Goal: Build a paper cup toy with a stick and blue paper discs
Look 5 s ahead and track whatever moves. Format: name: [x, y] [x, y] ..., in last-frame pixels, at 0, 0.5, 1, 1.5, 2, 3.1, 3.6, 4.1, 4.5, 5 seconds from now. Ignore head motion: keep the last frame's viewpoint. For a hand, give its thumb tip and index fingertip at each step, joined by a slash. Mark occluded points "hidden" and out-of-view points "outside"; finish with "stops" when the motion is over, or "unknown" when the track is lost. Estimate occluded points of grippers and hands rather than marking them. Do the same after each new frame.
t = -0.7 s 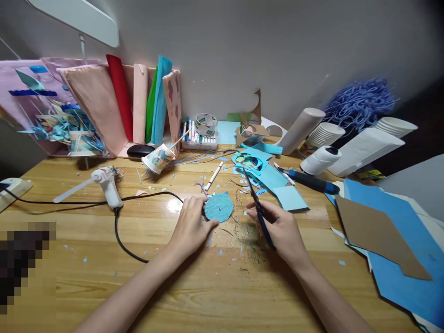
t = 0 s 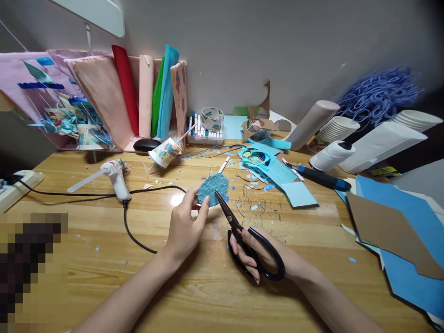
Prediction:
blue paper disc: [212, 190] [213, 189] [214, 189] [215, 190] [197, 182] [234, 214] [233, 216] [230, 213] [235, 222] [213, 198]
black scissors: [239, 233] [243, 233] [242, 231] [241, 232] [240, 233] [279, 203] [280, 204] [273, 202] [281, 203] [258, 210]
left hand: [209, 201]/[208, 192] [205, 199]/[207, 192] [206, 201]/[210, 194] [207, 201]/[209, 195] [195, 190]/[193, 186] [229, 211]/[236, 207] [232, 215]/[236, 219] [227, 210]/[230, 214] [220, 202]/[231, 215] [214, 199]/[213, 193]
right hand: [239, 229]/[231, 254] [243, 227]/[235, 258] [246, 223]/[239, 255] [239, 228]/[236, 252] [267, 222]/[237, 257] [245, 215]/[257, 211] [245, 217]/[258, 211] [243, 217]/[253, 212] [247, 215]/[260, 210] [262, 213]/[244, 224]

